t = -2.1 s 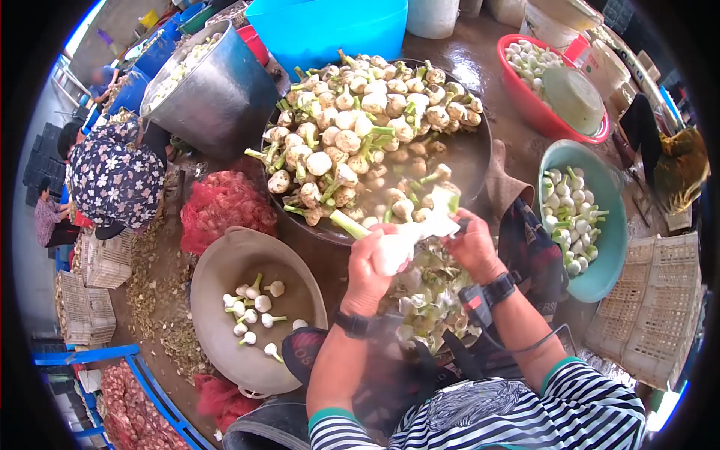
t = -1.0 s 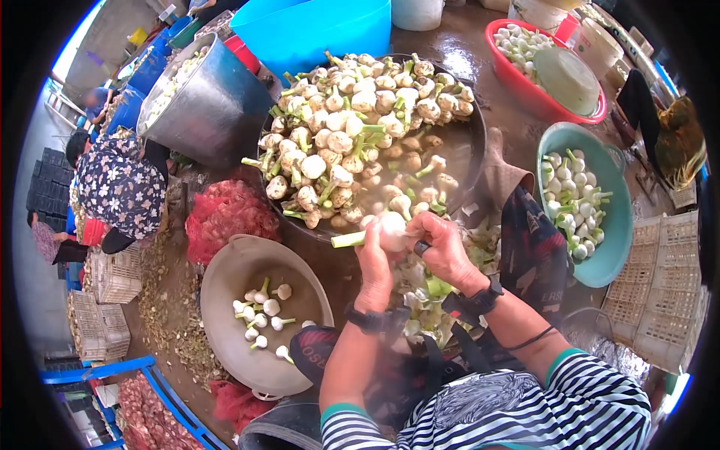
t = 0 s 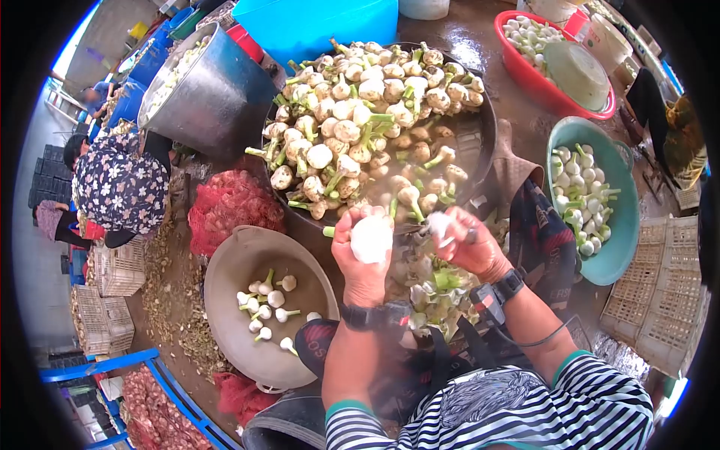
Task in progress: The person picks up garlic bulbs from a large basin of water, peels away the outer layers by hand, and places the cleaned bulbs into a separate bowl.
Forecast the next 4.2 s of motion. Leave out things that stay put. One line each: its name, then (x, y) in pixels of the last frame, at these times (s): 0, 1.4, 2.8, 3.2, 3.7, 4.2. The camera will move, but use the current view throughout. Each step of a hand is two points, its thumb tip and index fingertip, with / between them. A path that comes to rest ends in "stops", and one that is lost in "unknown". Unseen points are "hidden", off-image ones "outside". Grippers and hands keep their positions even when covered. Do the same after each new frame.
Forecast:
left hand: (351, 217)/(360, 219) (418, 211)/(424, 206) (389, 196)/(383, 199) (346, 235)/(350, 229) (342, 243)/(337, 232) (365, 215)/(357, 203)
right hand: (447, 238)/(440, 232) (431, 149)/(428, 145) (397, 202)/(396, 191) (403, 214)/(400, 197) (369, 225)/(368, 209) (379, 214)/(378, 200)

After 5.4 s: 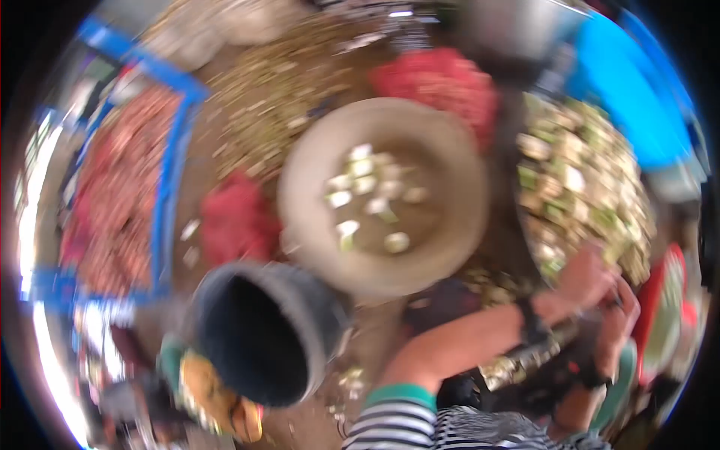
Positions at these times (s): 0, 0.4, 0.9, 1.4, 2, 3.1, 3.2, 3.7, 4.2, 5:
garlic bulb with green stem: hidden hidden hidden hidden hidden (589, 279) (594, 287) (599, 303) (600, 313) (594, 311)
small dark-handled knife: hidden (602, 310) (603, 325) (620, 324) (565, 351) (600, 289) (609, 302) (606, 325) (606, 332) (608, 351)
left hand: (612, 269)/(608, 264) (618, 255)/(616, 270) (623, 264)/(614, 277) (608, 252)/(614, 291) (602, 246)/(607, 277) (586, 301)/(586, 266) (592, 305)/(594, 271) (594, 322)/(610, 295) (595, 325)/(611, 296) (604, 286)/(604, 303)
right hand: (613, 290)/(609, 275) (608, 307)/(616, 283) (604, 324)/(617, 298) (622, 314)/(617, 314) (571, 342)/(570, 344) (597, 280)/(593, 271) (612, 289)/(605, 277) (615, 310)/(614, 294) (611, 319)/(609, 309) (614, 340)/(613, 323)

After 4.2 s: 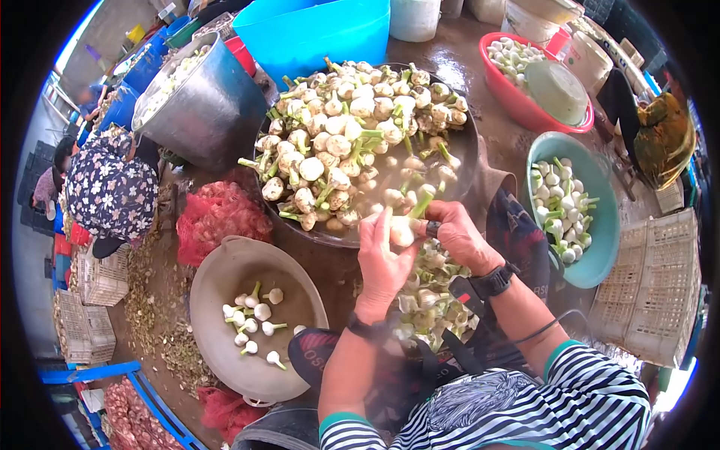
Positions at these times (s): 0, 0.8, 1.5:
garlic bulb with green stem: (402, 231) (390, 242) (366, 245)
small dark-handled knife: (431, 228) (457, 232) (434, 248)
left hand: (417, 239)/(392, 209) (372, 218)/(397, 219) (343, 228)/(371, 221)
right hand: (417, 218)/(409, 215) (448, 221)/(429, 214) (435, 247)/(427, 238)

